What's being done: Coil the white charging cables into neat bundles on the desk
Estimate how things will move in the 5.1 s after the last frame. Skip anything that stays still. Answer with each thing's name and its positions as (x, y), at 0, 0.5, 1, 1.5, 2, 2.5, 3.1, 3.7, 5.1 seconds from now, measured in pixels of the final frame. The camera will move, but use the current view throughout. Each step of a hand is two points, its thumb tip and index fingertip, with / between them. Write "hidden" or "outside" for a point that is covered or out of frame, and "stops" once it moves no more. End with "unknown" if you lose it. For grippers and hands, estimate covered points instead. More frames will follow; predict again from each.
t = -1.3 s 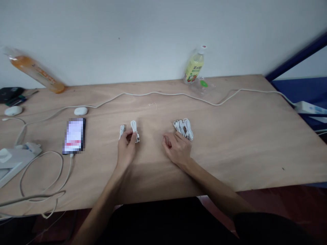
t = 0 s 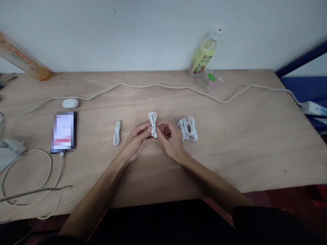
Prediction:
right hand: (156, 128)/(155, 127) (157, 130)/(155, 130) (155, 131)/(154, 130) (155, 130)/(154, 132) (155, 129)/(157, 133) (154, 129)/(158, 135) (159, 126)/(158, 134) (158, 126)/(159, 135) (154, 127)/(155, 131)

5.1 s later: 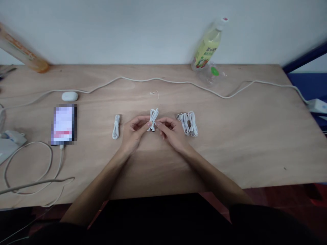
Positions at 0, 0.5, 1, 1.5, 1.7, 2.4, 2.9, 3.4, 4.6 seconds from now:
white charging cable: (153, 120) (154, 120) (154, 120) (153, 120) (154, 120) (156, 121) (154, 121) (154, 121) (157, 127)
left hand: (154, 123)/(151, 119) (156, 122)/(153, 120) (155, 123)/(153, 120) (154, 122)/(152, 119) (154, 122)/(153, 119) (156, 125)/(155, 121) (155, 123)/(154, 118) (160, 129)/(155, 120) (155, 130)/(157, 112)

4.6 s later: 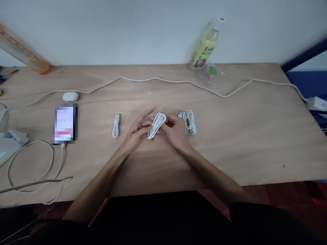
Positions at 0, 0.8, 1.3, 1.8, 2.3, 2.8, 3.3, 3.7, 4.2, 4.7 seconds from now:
white charging cable: (156, 125) (150, 123) stops
thin white twist tie: hidden (158, 119) (154, 122) (153, 123) stops
left hand: (154, 129)/(156, 111) (155, 125)/(153, 114) (154, 124)/(154, 121) (150, 123)/(152, 122) (150, 121)/(150, 123) stops
right hand: (154, 120)/(158, 125) (157, 118)/(155, 121) (154, 123)/(152, 126) (154, 123)/(154, 127) (153, 121)/(155, 128) (154, 123)/(151, 125) stops

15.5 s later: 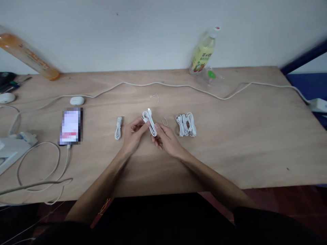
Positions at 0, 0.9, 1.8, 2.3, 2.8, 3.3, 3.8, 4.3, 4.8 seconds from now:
white charging cable: (150, 122) (151, 126) (152, 134) (153, 134) (156, 127) stops
left hand: (151, 122)/(151, 120) (147, 120)/(149, 114) (148, 121)/(152, 118) (150, 122)/(153, 121) (149, 123)/(153, 124) (158, 126)/(156, 125) (155, 125)/(156, 123) (154, 124)/(154, 122) (152, 122)/(153, 120)
right hand: (153, 123)/(150, 135) (156, 120)/(156, 124) (151, 125)/(149, 128) (152, 126)/(149, 135) (156, 122)/(153, 133) (157, 121)/(155, 131) stops

